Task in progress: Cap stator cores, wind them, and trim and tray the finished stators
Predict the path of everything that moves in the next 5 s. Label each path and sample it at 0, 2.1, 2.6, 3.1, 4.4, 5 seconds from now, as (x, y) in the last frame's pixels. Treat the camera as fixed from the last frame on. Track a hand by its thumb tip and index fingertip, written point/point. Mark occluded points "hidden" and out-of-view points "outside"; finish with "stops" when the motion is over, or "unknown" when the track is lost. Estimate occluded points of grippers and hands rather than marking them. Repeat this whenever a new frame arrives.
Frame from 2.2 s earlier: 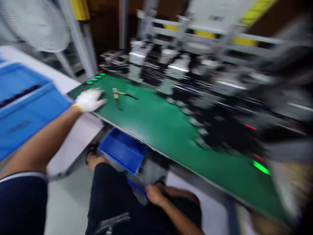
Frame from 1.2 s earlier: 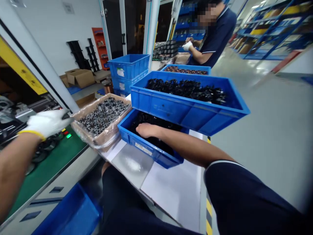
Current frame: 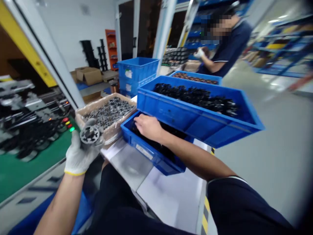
steel stator core: (90, 134) (84, 163) (122, 155) (129, 163) (83, 166) (83, 168)
left hand: (76, 130)/(93, 122) (97, 164)/(90, 142) (124, 159)/(122, 147) (132, 163)/(131, 156) (100, 170)/(88, 145) (102, 173)/(91, 147)
right hand: (135, 125)/(134, 124) (90, 163)/(90, 138) (142, 84)/(144, 79) unknown

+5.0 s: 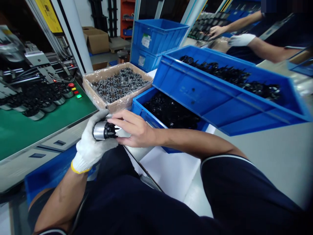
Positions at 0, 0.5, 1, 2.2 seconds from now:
steel stator core: (99, 131) (103, 120) (114, 116) (112, 131)
black plastic end cap with pins: (111, 131) (112, 121) (118, 112) (109, 124)
left hand: (120, 139)/(107, 113) (110, 120)/(106, 105) (125, 122)/(117, 111) (119, 138)/(107, 115)
right hand: (113, 137)/(108, 123) (113, 134)/(110, 111) (122, 121)/(114, 106) (118, 133)/(113, 120)

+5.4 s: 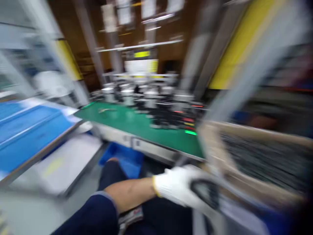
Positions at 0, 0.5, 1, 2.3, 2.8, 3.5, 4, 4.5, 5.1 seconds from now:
steel stator core: (205, 192) (199, 183) (192, 173) (231, 193) (231, 185) (223, 193) (230, 202) (223, 180) (225, 197)
black plastic end cap: hidden hidden outside (255, 219) (236, 196) (252, 218) (262, 229) (270, 228) (263, 227)

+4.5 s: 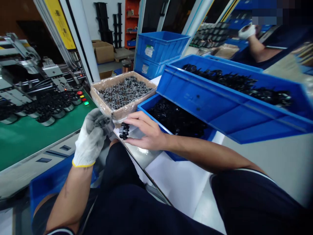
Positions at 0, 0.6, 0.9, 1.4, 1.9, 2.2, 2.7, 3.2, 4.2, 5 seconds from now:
steel stator core: (104, 124) (112, 132) (112, 133) (116, 131) (143, 141) (143, 142) (120, 135) (110, 135) (107, 136) (115, 138)
black plastic end cap: (124, 131) (123, 132) (123, 134) (125, 132) hidden hidden hidden (105, 136) hidden hidden
left hand: (105, 127)/(100, 114) (126, 142)/(114, 114) (125, 141)/(117, 117) (120, 133)/(118, 117) (147, 141)/(147, 134) (145, 144)/(146, 137) (128, 141)/(121, 126) (123, 146)/(114, 120) (119, 141)/(113, 119) (126, 143)/(121, 122)
right hand: (124, 141)/(123, 124) (126, 140)/(123, 127) (126, 142)/(121, 128) (122, 143)/(119, 127) (129, 120)/(130, 104) (195, 57)/(202, 55) (174, 61)/(182, 48) (124, 146)/(121, 128) (124, 140)/(122, 125) (126, 136)/(127, 133)

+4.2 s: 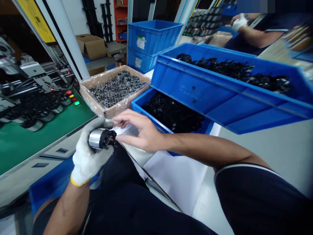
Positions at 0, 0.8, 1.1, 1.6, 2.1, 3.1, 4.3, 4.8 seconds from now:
steel stator core: (96, 138) (106, 140) (102, 136) (126, 125) (123, 124) (121, 139) (77, 132) outside
black plastic end cap with pins: (109, 138) (115, 139) (113, 135) (131, 122) (128, 119) (123, 126) (72, 126) outside
left hand: (111, 143)/(102, 120) (118, 145)/(111, 122) (111, 140)/(105, 120) unknown
right hand: (114, 143)/(112, 126) (117, 138)/(118, 134) (115, 135)/(114, 128) (126, 127)/(118, 114) (129, 125)/(120, 110) (124, 140)/(125, 117) (118, 136)/(110, 112) (136, 109)/(131, 103)

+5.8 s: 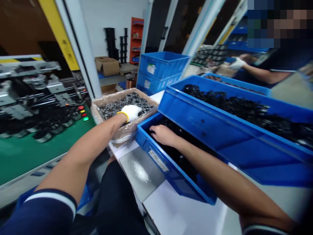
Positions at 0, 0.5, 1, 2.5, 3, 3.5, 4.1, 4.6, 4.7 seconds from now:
steel stator core: hidden (91, 153) (96, 170) hidden hidden (95, 166) (102, 164) (94, 170) (95, 174)
black plastic end cap: hidden (148, 123) (107, 178) (104, 172) (110, 164) (104, 161) (110, 170) (104, 172) (105, 175)
left hand: (140, 117)/(139, 114) (81, 146)/(95, 130) (81, 170)/(97, 153) unknown
right hand: (151, 133)/(149, 131) (146, 123)/(142, 118) (116, 172)/(109, 171) (106, 179)/(104, 160) (110, 168)/(106, 151) (106, 163)/(108, 152) (113, 174)/(112, 166) (109, 183)/(103, 166) (110, 184)/(104, 166)

